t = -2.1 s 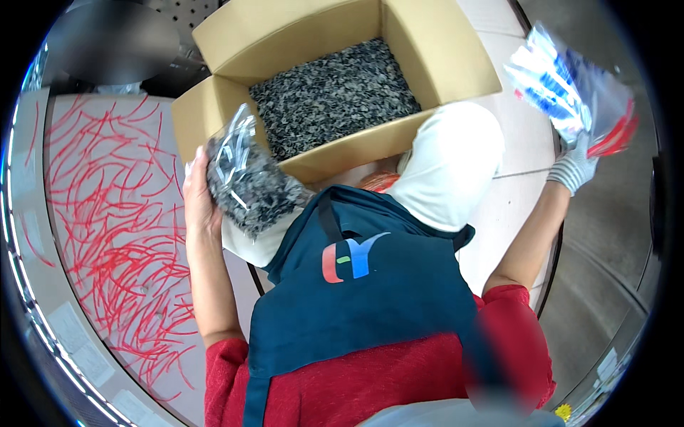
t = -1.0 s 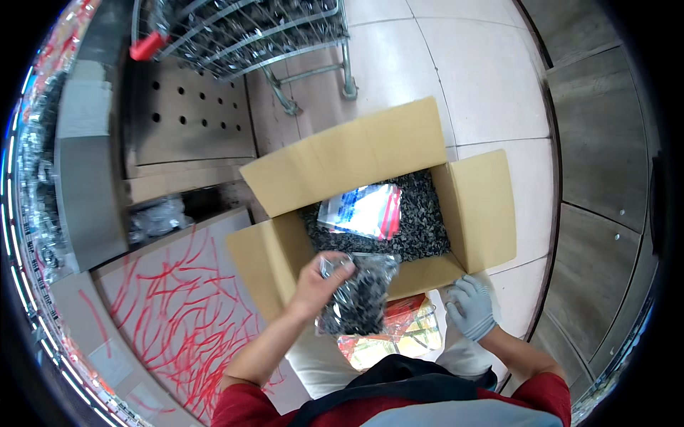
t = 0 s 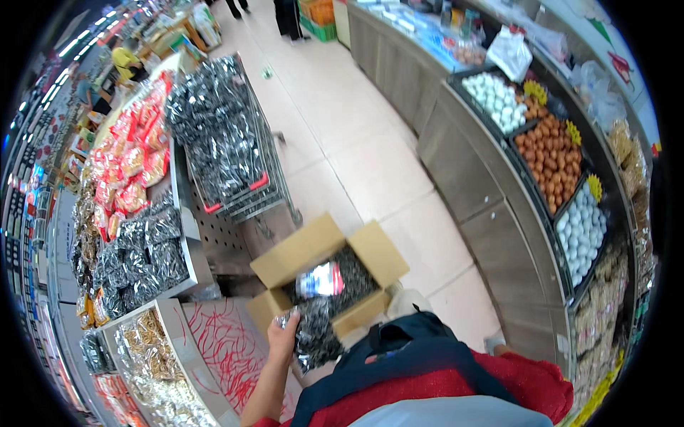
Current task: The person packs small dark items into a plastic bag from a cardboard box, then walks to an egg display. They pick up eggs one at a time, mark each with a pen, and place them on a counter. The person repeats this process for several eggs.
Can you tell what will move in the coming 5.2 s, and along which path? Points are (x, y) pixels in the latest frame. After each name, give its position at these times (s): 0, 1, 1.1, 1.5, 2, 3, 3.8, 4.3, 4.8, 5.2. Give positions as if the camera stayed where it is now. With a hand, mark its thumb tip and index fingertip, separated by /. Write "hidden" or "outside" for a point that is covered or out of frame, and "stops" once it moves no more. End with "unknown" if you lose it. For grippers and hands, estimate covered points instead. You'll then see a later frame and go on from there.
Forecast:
clear bag of dark dried fungus: (314, 336) (412, 172) (390, 168) (241, 148) hidden hidden hidden hidden hidden hidden
left hand: (296, 313)/(295, 314) (421, 166)/(409, 163) (392, 161)/(384, 164) (232, 148)/(236, 153) (320, 162)/(312, 169) (268, 60)/(263, 67) (244, 46)/(239, 50) (241, 37)/(240, 41) (232, 40)/(231, 44) (223, 29)/(223, 32)
right hand: (481, 329)/(480, 329) (425, 174)/(414, 170) (417, 161)/(414, 159) (458, 156)/(459, 155) (385, 88)/(390, 90) (350, 53)/(354, 56) (311, 28)/(314, 32) (299, 18)/(301, 20) (278, 16)/(281, 19) (267, 23)/(270, 25)

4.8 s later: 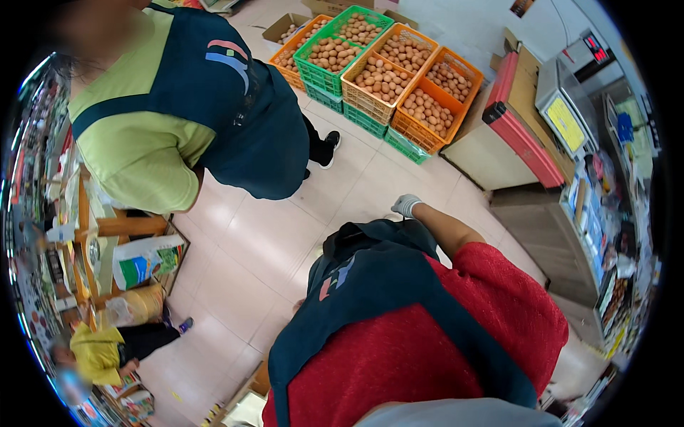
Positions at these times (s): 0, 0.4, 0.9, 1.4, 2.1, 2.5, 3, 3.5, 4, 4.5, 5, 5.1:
left hand: (303, 296)/(303, 298) (251, 284)/(254, 284) (232, 278)/(238, 281) (216, 266)/(221, 271) (148, 189)/(153, 192) (162, 191)/(161, 193) (156, 120)/(159, 122) (173, 60)/(174, 63) (186, 50)/(188, 53) (213, 13)/(214, 16) (213, 25)/(213, 23) (216, 21)/(215, 21)
right hand: (390, 210)/(397, 209) (363, 229)/(372, 230) (320, 159)/(326, 159) (228, 91)/(234, 94) (197, 107)/(203, 110) (200, 98)/(205, 102) (215, 91)/(221, 97) (215, 98)/(218, 105) (243, 36)/(244, 43) (240, 33)/(241, 39) (235, 29)/(236, 35) (231, 35)/(230, 41)

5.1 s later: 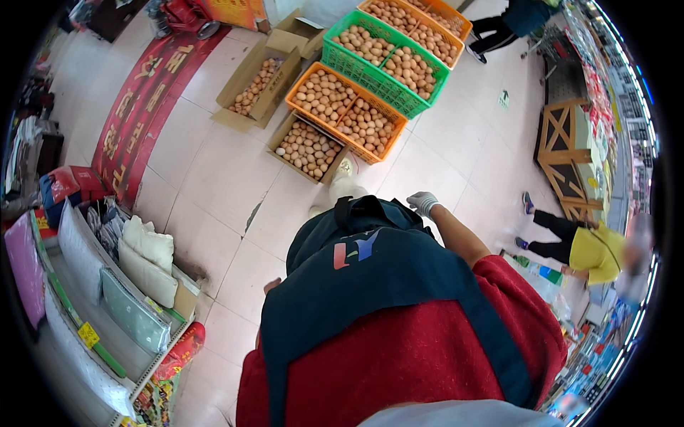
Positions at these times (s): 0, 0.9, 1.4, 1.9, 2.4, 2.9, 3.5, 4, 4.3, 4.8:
left hand: (284, 278)/(280, 281) (334, 218)/(332, 220) (349, 196)/(344, 200) (350, 177)/(349, 183) (328, 175)/(328, 180) (385, 117)/(382, 118) (414, 73)/(414, 63) (413, 82)/(411, 74) (421, 87)/(423, 85) (436, 62)/(436, 59)
right hand: (405, 199)/(408, 201) (450, 210)/(448, 214) (452, 216)/(450, 219) (459, 203)/(457, 207) (423, 123)/(426, 124) (434, 94)/(439, 104) stops

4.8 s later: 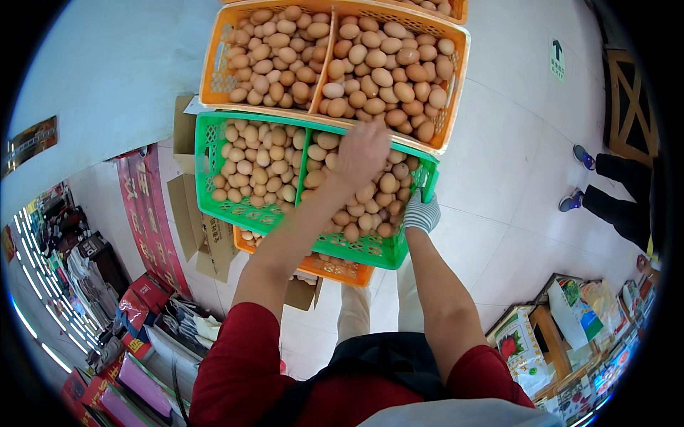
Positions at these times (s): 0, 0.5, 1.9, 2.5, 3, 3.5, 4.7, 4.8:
brown egg: hidden (356, 75) hidden (381, 381) (522, 313) hidden hidden hidden
left hand: (388, 147)/(388, 138) (372, 92)/(364, 80) (361, 348)/(358, 344) (398, 382)/(394, 374) (535, 298)/(529, 296) (521, 9)/(509, 24) unknown
right hand: (418, 191)/(420, 195) (416, 194)/(417, 196) (434, 209)/(436, 207) (511, 298)/(510, 298) (572, 193)/(570, 194) (593, 60)/(582, 53) unknown

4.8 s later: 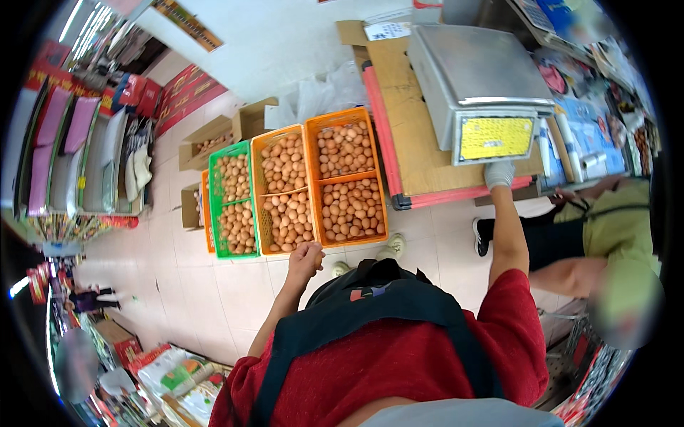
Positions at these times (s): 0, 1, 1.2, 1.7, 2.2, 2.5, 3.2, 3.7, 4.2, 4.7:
brown egg: (311, 251) (266, 286) (250, 281) (239, 307) (237, 308) (239, 305) (234, 307) (251, 298) (262, 301) (260, 300)
blue-handled scissors: hidden (361, 202) (301, 231) (257, 298) (250, 309) (252, 299) (382, 205) (421, 177) (284, 304) (298, 269)
left hand: (317, 241)/(321, 250) (272, 279)/(270, 272) (264, 283)/(255, 270) (250, 310)/(238, 298) (246, 311)/(236, 300) (250, 308)/(239, 297) (246, 305)/(234, 296) (264, 301)/(252, 286) (280, 311)/(266, 291) (275, 315)/(268, 293)
right hand: (492, 158)/(495, 152) (356, 200)/(356, 200) (294, 229)/(300, 239) (251, 296)/(262, 288) (244, 309)/(256, 298) (247, 304)/(263, 295) (362, 204)/(391, 199) (405, 177)/(426, 177) (275, 313)/(291, 299) (290, 276)/(313, 272)

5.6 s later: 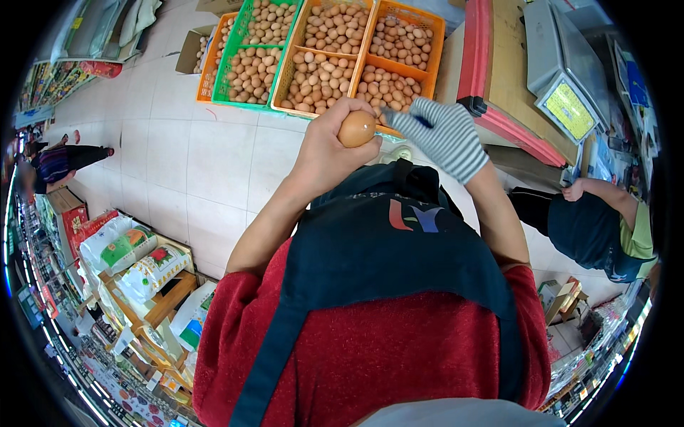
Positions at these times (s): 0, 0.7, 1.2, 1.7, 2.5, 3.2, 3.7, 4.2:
brown egg: (357, 129) (373, 119) (365, 123) (360, 117) (332, 126) (332, 97) hidden hidden
blue-handled scissors: (402, 118) (394, 134) (406, 113) (436, 89) (499, 76) (517, 95) (519, 97) (507, 84)
brown egg: hidden hidden hidden hidden hidden hidden (320, 92) (343, 70)
left hand: (377, 144)/(373, 117) (398, 139)/(387, 107) (382, 138)/(381, 113) (385, 128)/(374, 113) (339, 128)/(331, 123) (339, 103)/(337, 95) (331, 105)/(325, 95) (355, 76)/(348, 66)
right hand: (384, 132)/(410, 131) (378, 141)/(406, 141) (388, 128)/(412, 130) (420, 92)/(436, 103) (486, 73)/(500, 72) (504, 91)/(516, 90) (506, 94)/(516, 93) (494, 81)/(504, 80)

